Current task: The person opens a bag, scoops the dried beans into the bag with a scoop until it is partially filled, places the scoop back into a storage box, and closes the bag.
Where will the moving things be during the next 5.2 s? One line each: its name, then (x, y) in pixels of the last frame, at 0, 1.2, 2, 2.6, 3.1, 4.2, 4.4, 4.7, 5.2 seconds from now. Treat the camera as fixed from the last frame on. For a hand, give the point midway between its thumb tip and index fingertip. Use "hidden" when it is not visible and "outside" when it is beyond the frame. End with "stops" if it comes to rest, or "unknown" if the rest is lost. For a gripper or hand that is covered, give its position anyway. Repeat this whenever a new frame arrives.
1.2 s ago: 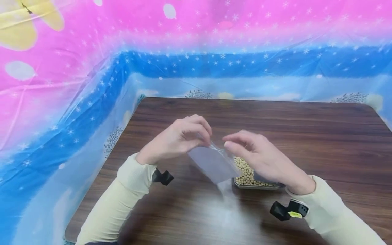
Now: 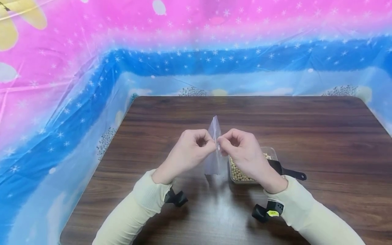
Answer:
black plastic scoop: (278, 169) (278, 169) (278, 169) (284, 164) (283, 161) (292, 149) (295, 136) (282, 125) (265, 122)
left hand: (208, 146) (222, 141) (216, 137) (213, 141) (213, 141) (214, 140) (217, 140) (219, 141) (220, 141)
right hand: (215, 141) (230, 143) unknown

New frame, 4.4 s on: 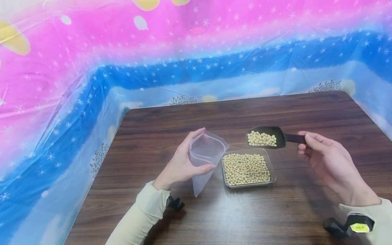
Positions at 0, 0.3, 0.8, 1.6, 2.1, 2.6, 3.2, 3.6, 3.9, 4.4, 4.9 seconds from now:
black plastic scoop: (275, 137) (261, 130) (240, 130) (239, 130) (267, 142) (268, 164) (262, 167) (268, 159) (274, 145) (255, 136) (236, 134)
right hand: (292, 136) (281, 125) (264, 118) (262, 116) (285, 124) (277, 148) (275, 156) (285, 149) (295, 137) (281, 124) (266, 117)

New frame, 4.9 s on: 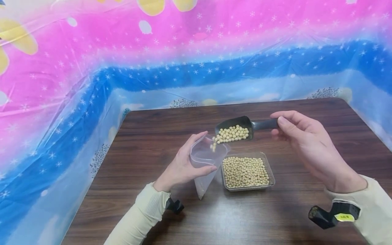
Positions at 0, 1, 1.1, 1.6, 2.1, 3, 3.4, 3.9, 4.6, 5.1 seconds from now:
black plastic scoop: (244, 128) (241, 125) (241, 125) (273, 159) (265, 167) (271, 152) (271, 127) (249, 125) (243, 128) (242, 128)
right hand: (267, 121) (267, 114) (268, 114) (277, 143) (276, 154) (285, 148) (291, 127) (274, 120) (268, 120) (267, 119)

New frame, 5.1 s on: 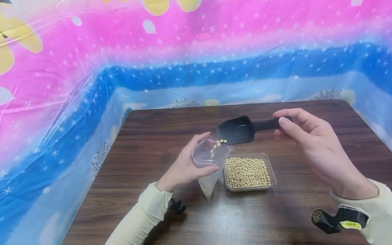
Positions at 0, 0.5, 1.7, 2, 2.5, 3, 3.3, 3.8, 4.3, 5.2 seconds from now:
black plastic scoop: (244, 129) (270, 141) (266, 169) (267, 163) (276, 141) (254, 129) (243, 129) (242, 130) (243, 135) (265, 168)
right hand: (269, 120) (286, 131) (277, 159) (279, 157) (293, 138) (278, 123) (267, 123) (266, 122) (268, 124) (277, 156)

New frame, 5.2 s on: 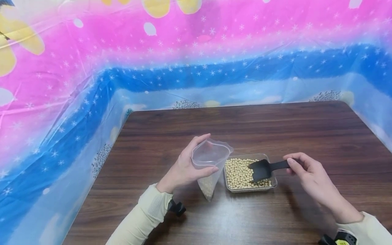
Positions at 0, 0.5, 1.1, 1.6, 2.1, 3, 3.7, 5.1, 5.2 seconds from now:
black plastic scoop: (266, 169) (264, 171) (274, 155) (264, 132) (239, 129) (238, 130) (271, 170) (275, 151) (276, 145)
right hand: (277, 157) (276, 161) (289, 150) (285, 129) (262, 121) (263, 120) (277, 155) (290, 148) (293, 143)

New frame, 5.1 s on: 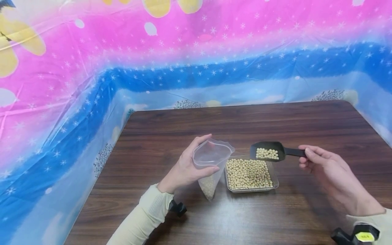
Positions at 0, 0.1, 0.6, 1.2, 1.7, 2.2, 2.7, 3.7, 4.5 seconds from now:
black plastic scoop: (276, 151) (278, 145) (255, 136) (243, 143) (256, 136) (276, 172) (266, 174) (278, 147) (246, 126)
right hand: (291, 148) (294, 143) (278, 133) (263, 136) (280, 132) (279, 159) (278, 165) (296, 146) (271, 121)

